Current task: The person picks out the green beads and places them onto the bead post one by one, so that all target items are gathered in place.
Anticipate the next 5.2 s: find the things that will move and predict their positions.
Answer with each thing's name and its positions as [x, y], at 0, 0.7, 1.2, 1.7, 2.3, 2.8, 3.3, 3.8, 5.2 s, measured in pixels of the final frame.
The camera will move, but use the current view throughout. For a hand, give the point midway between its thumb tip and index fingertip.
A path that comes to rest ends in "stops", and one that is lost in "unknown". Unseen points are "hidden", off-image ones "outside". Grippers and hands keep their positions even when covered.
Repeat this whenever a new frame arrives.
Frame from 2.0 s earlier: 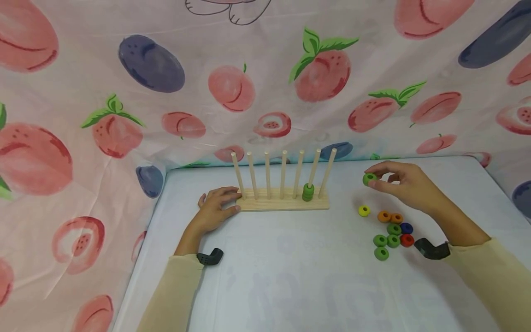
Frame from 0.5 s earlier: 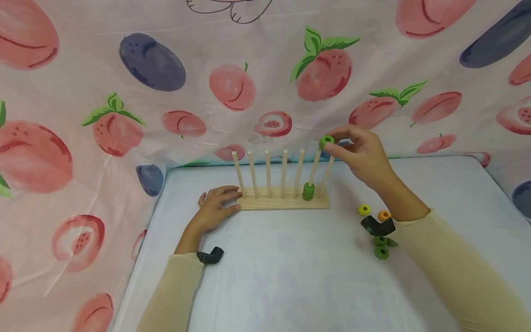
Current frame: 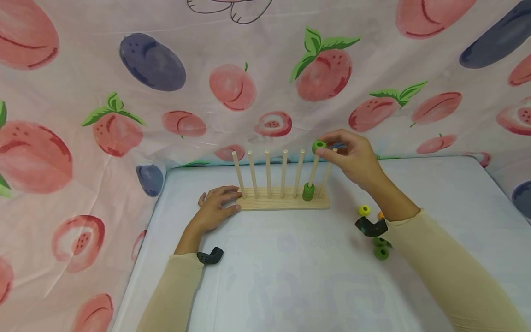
green wooden bead: [319, 147] [317, 154] [317, 154] [317, 154] [316, 158] [310, 183] stops
right hand: [319, 147] [317, 154] [317, 154] [317, 155] [317, 154] [329, 154] [365, 171] [381, 206] [392, 225]

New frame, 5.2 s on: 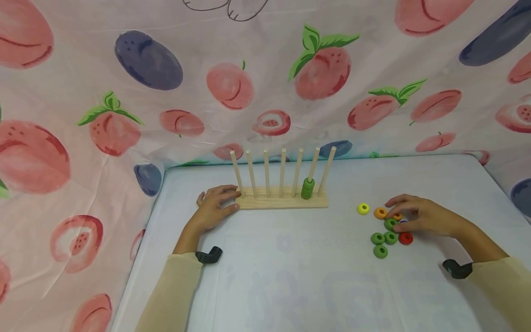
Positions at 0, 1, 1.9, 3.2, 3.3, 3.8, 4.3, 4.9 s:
green wooden bead: [391, 224] [387, 216] [378, 192] [355, 151] [352, 149] [335, 142] [325, 144] [318, 147]
right hand: [391, 224] [384, 215] [375, 194] [354, 152] [351, 149] [335, 143] [325, 144] [318, 147]

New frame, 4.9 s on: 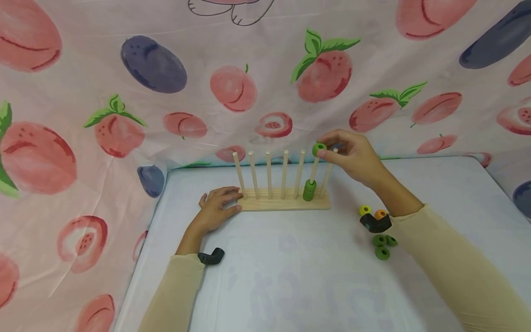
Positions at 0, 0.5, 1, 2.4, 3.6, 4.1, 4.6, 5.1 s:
green wooden bead: [319, 149] [317, 154] [317, 155] [312, 179] stops
right hand: [319, 149] [317, 156] [317, 155] [379, 160] [394, 227] [392, 239] [390, 242] [392, 237]

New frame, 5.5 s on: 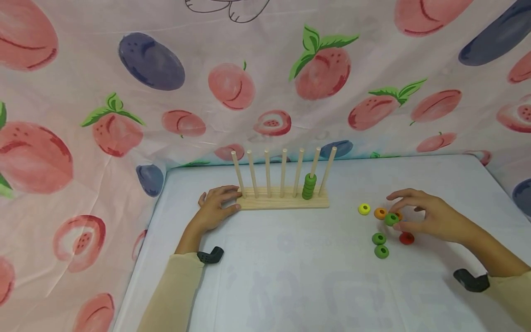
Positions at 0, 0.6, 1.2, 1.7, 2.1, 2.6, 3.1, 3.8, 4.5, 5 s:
green wooden bead: [392, 219] [385, 195] [379, 176] [370, 155] [353, 138] [330, 139] [318, 147] [317, 152] [317, 153] [312, 173]
right hand: [390, 221] [383, 197] [379, 178] [370, 157] [352, 139] [329, 141] [318, 150] [317, 155] stops

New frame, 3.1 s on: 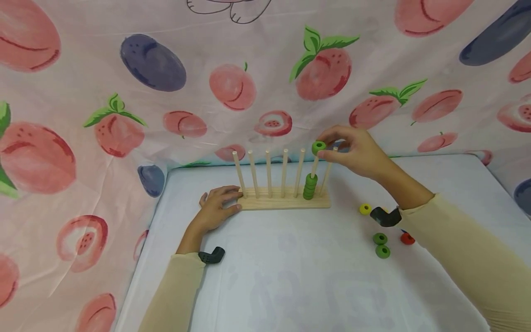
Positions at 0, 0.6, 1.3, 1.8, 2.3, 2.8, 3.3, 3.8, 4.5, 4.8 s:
green wooden bead: [319, 148] [318, 152] [318, 153] [313, 173] stops
right hand: [319, 150] [318, 155] [318, 155] [320, 155] [344, 160] [368, 187] [372, 211] [379, 232] stops

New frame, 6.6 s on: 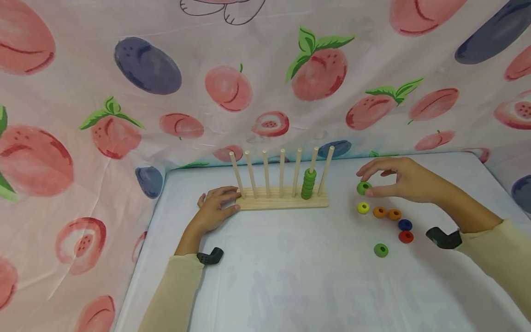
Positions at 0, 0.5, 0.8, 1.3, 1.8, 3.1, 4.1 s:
green wooden bead: [363, 188] [355, 163] [346, 148] [322, 141] [315, 151] [311, 169] [311, 169]
right hand: [363, 189] [355, 164] [344, 150] [322, 141] [315, 150] [314, 153] [353, 178]

